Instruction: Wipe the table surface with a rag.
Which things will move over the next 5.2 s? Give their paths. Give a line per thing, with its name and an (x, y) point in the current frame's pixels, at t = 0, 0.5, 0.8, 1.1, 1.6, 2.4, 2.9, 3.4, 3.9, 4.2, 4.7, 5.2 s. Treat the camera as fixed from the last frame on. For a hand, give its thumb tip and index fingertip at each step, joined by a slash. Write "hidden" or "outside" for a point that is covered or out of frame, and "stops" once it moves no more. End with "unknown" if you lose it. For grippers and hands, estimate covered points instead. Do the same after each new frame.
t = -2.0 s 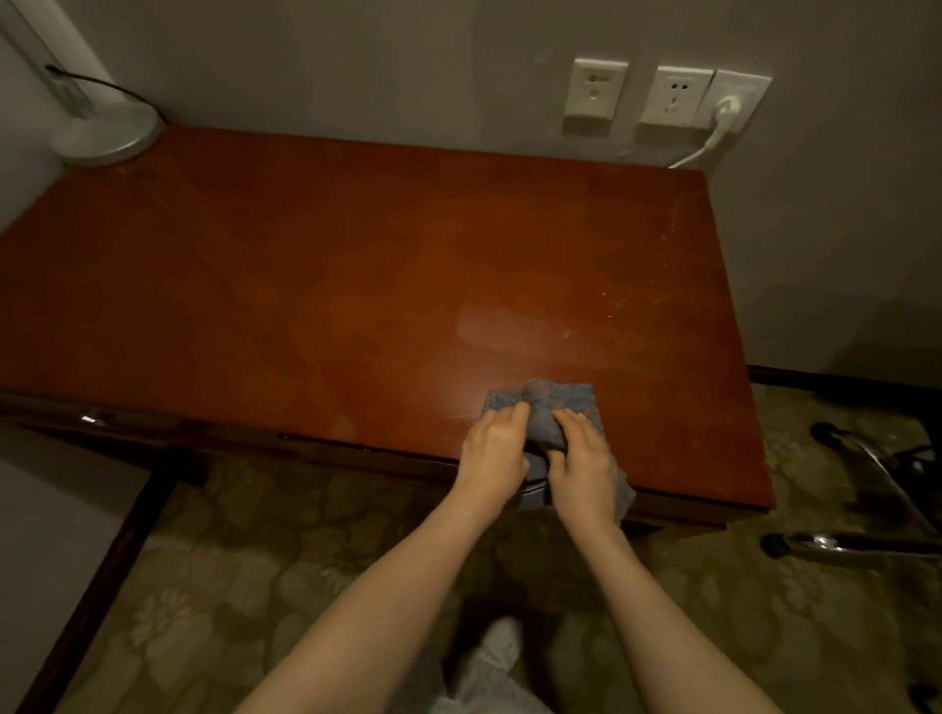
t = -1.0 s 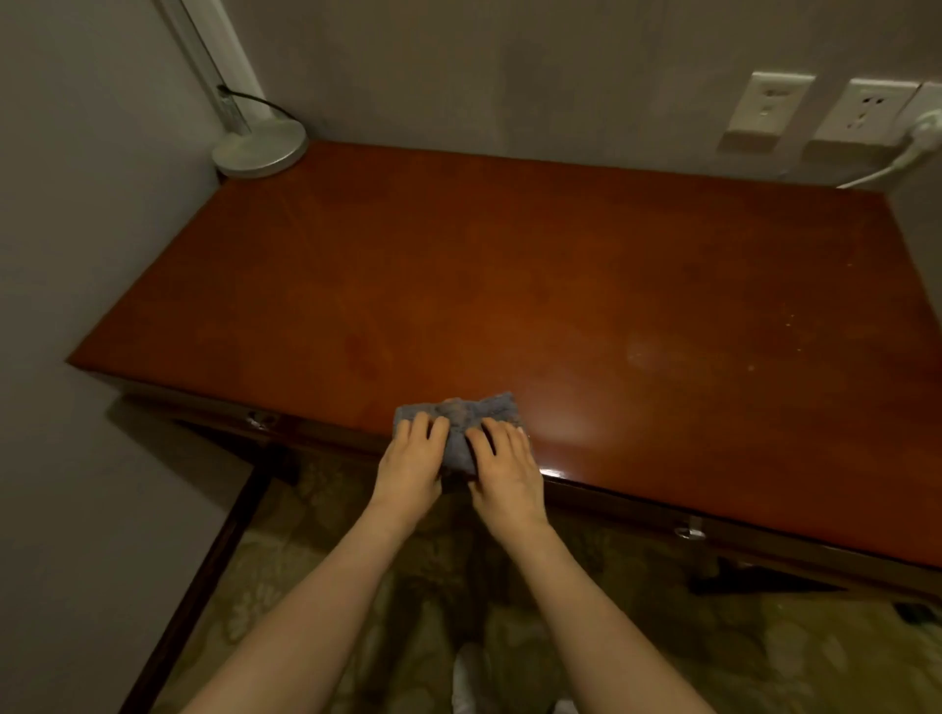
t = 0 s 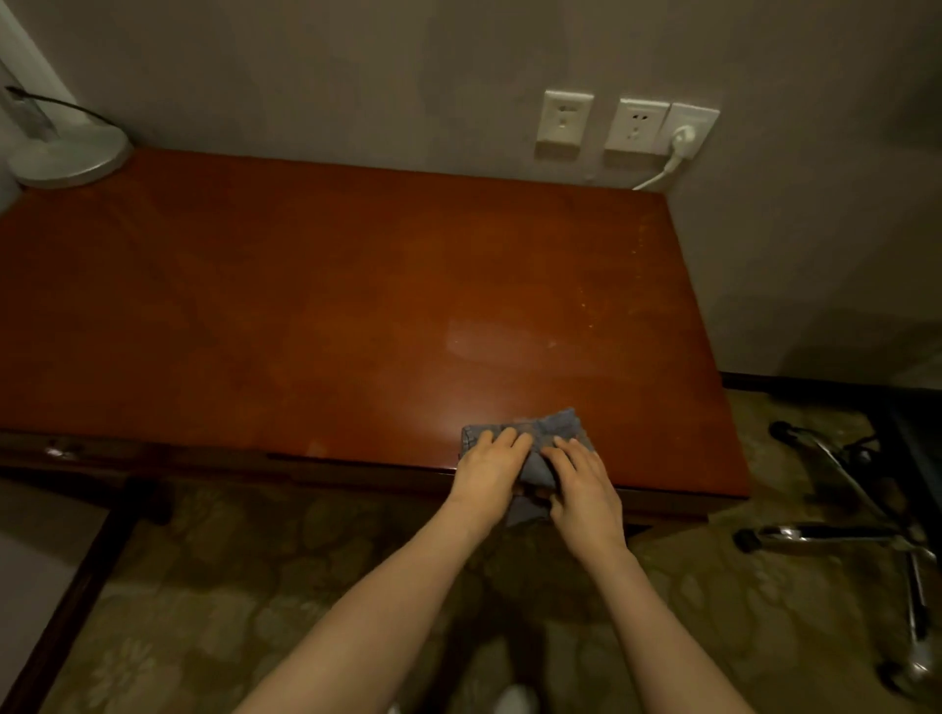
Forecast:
gray cleaning rag: (533, 458) (620, 459) (625, 464) (717, 470) (645, 421) (734, 416) (642, 340) (447, 344) (451, 350) (543, 349) (691, 373) (755, 388)
left hand: (513, 473)/(523, 435) (606, 557)/(612, 484) (604, 548)/(617, 481) (712, 491)/(713, 461) (628, 423)/(637, 382) (717, 419)/(717, 392) (633, 318)/(628, 305) (441, 280)/(443, 252) (440, 304)/(440, 286) (536, 306)/(535, 287) (692, 329)/(690, 311) (760, 343)/(759, 335)
right hand: (556, 480)/(545, 427) (637, 583)/(632, 497) (654, 569)/(643, 492) (744, 515)/(741, 456) (659, 439)/(665, 392) (754, 435)/(753, 401) (657, 336)/(648, 313) (454, 322)/(475, 297) (435, 360)/(452, 302) (525, 358)/(546, 303) (669, 382)/(700, 330) (746, 406)/(755, 364)

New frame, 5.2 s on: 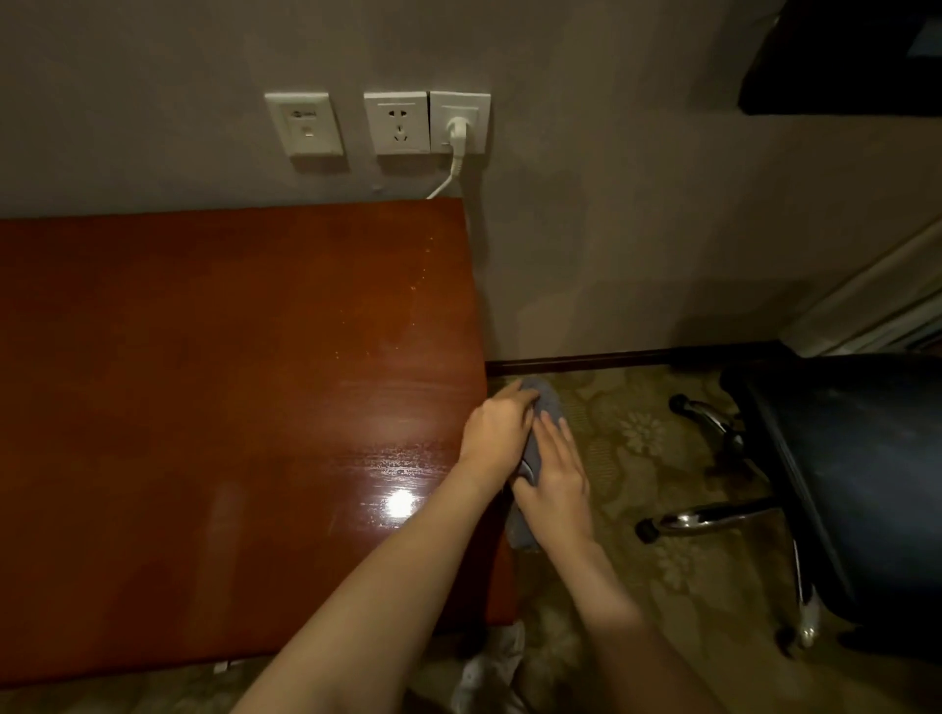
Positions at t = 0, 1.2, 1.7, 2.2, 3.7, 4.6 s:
gray cleaning rag: (530, 458) (293, 342) (370, 353) (327, 290) (407, 223) (450, 207)
left hand: (528, 402)/(535, 386) (265, 303)/(268, 283) (354, 325)/(367, 303) (317, 267)/(311, 266) (393, 240)/(398, 206) (438, 220)/(447, 179)
right hand: (519, 483)/(533, 423) (272, 350)/(275, 292) (332, 399)/(355, 342) (319, 273)/(329, 241) (429, 229)/(413, 204) (467, 217)/(455, 183)

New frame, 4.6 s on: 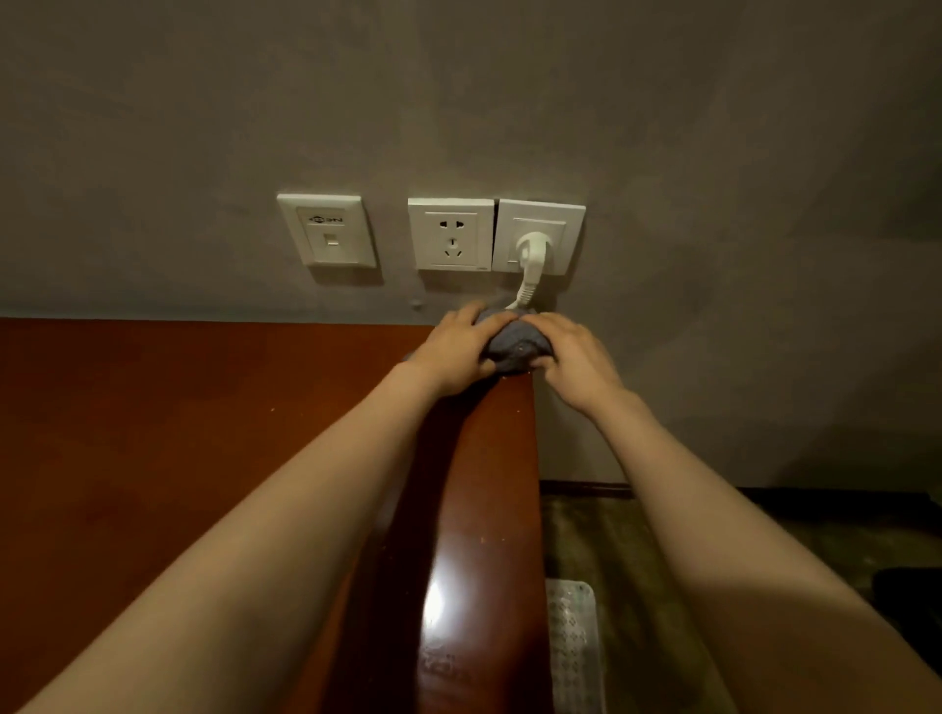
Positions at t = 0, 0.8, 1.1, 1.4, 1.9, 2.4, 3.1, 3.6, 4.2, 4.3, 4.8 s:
gray cleaning rag: (511, 343) (511, 567) (362, 377) (259, 355) (281, 428) (342, 610) (427, 450) (398, 602) (227, 387) (229, 400) (300, 590)
left hand: (494, 360)/(511, 305) (489, 589)/(525, 514) (337, 404)/(359, 333) (230, 381)/(251, 317) (257, 465)/(276, 395) (307, 674)/(336, 570) (395, 478)/(433, 418) (351, 635)/(411, 553) (199, 425)/(226, 367) (200, 439)/(227, 375) (266, 662)/(292, 560)
right hand: (534, 357)/(522, 310) (540, 602)/(513, 536) (419, 415)/(392, 363) (308, 365)/(268, 318) (337, 426)/(293, 392) (414, 618)/(351, 565) (491, 472)/(448, 417) (460, 626)/(414, 571) (280, 389)/(247, 367) (286, 397)/(250, 376) (371, 577)/(312, 556)

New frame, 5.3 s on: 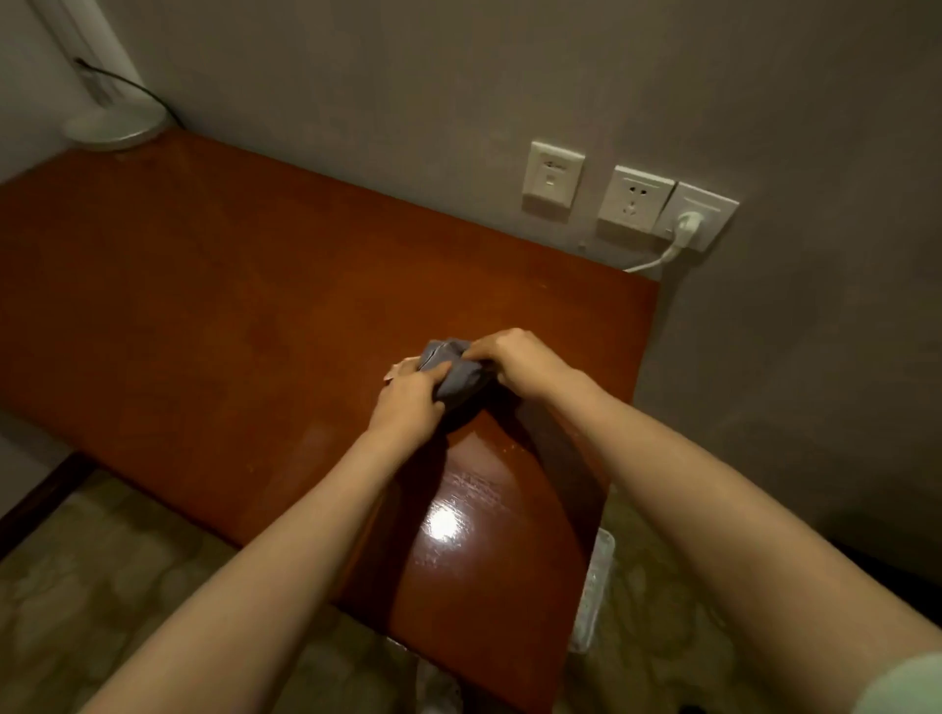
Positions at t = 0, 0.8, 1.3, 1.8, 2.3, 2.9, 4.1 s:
gray cleaning rag: (453, 375) (516, 422) (559, 435) (661, 493) (572, 429) (630, 477) (615, 541)
left hand: (435, 401)/(450, 356) (531, 457)/(510, 409) (570, 468)/(555, 421) (680, 532)/(664, 488) (577, 464)/(575, 415) (649, 519)/(638, 474) (637, 584)/(619, 529)
right hand: (494, 377)/(463, 373) (559, 396)/(522, 402) (594, 408)/(560, 413) (710, 478)/(666, 476) (623, 421)/(578, 410) (674, 466)/(639, 462) (650, 518)/(611, 505)

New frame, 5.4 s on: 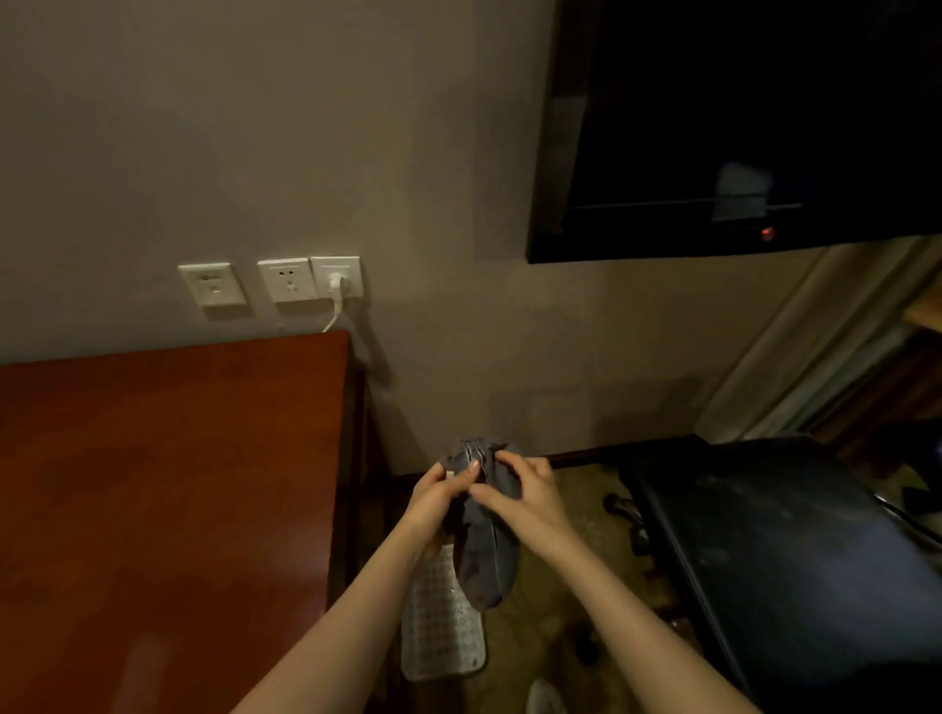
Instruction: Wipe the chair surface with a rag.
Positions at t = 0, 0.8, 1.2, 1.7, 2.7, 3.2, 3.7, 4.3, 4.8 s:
gray cleaning rag: (483, 518) (646, 556) (729, 553) (805, 538) (799, 465) (802, 434) (800, 465) (809, 444) (812, 450)
left hand: (479, 463)/(481, 463) (635, 530)/(620, 520) (686, 504)/(674, 506) (719, 502)/(708, 490) (792, 401)/(793, 394) (833, 361)/(854, 350) (852, 358)/(857, 363) (764, 320)/(748, 336) (714, 381)/(712, 399)
right hand: (474, 483)/(491, 451) (689, 535)/(677, 521) (814, 545)/(789, 535) (881, 524)/(853, 509) (905, 480)/(871, 472) (855, 528)/(904, 558) (828, 464)/(832, 438) (908, 465)/(927, 460) outside

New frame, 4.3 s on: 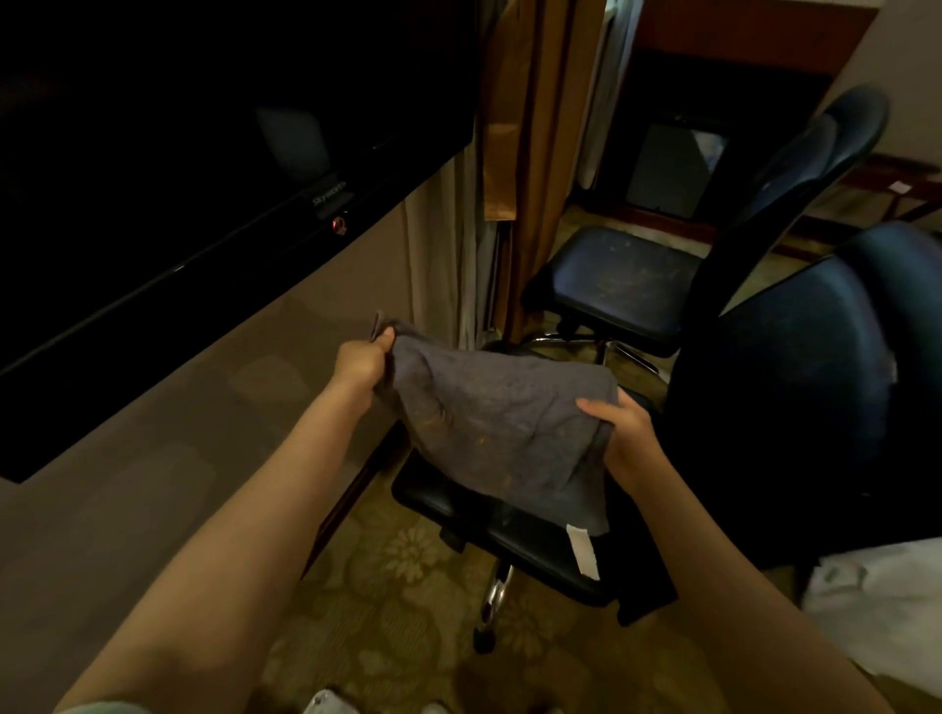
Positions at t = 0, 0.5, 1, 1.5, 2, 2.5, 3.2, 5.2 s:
gray cleaning rag: (503, 427) (509, 430) (519, 387) (541, 375) (531, 398) (525, 412) (503, 398) (529, 332)
left hand: (393, 330)/(393, 347) (399, 405)/(410, 418) (452, 423)/(480, 439) (487, 420)/(487, 412) (440, 408)/(455, 397) (427, 367)/(427, 367) (413, 373)/(414, 351) (491, 285)/(529, 311)
right hand: (570, 403)/(574, 382) (590, 349)/(569, 358) (560, 309)/(544, 316) (606, 304)/(575, 309) (613, 353)/(609, 350) (621, 404)/(606, 372) (591, 408)/(584, 380) (555, 281)/(555, 279)

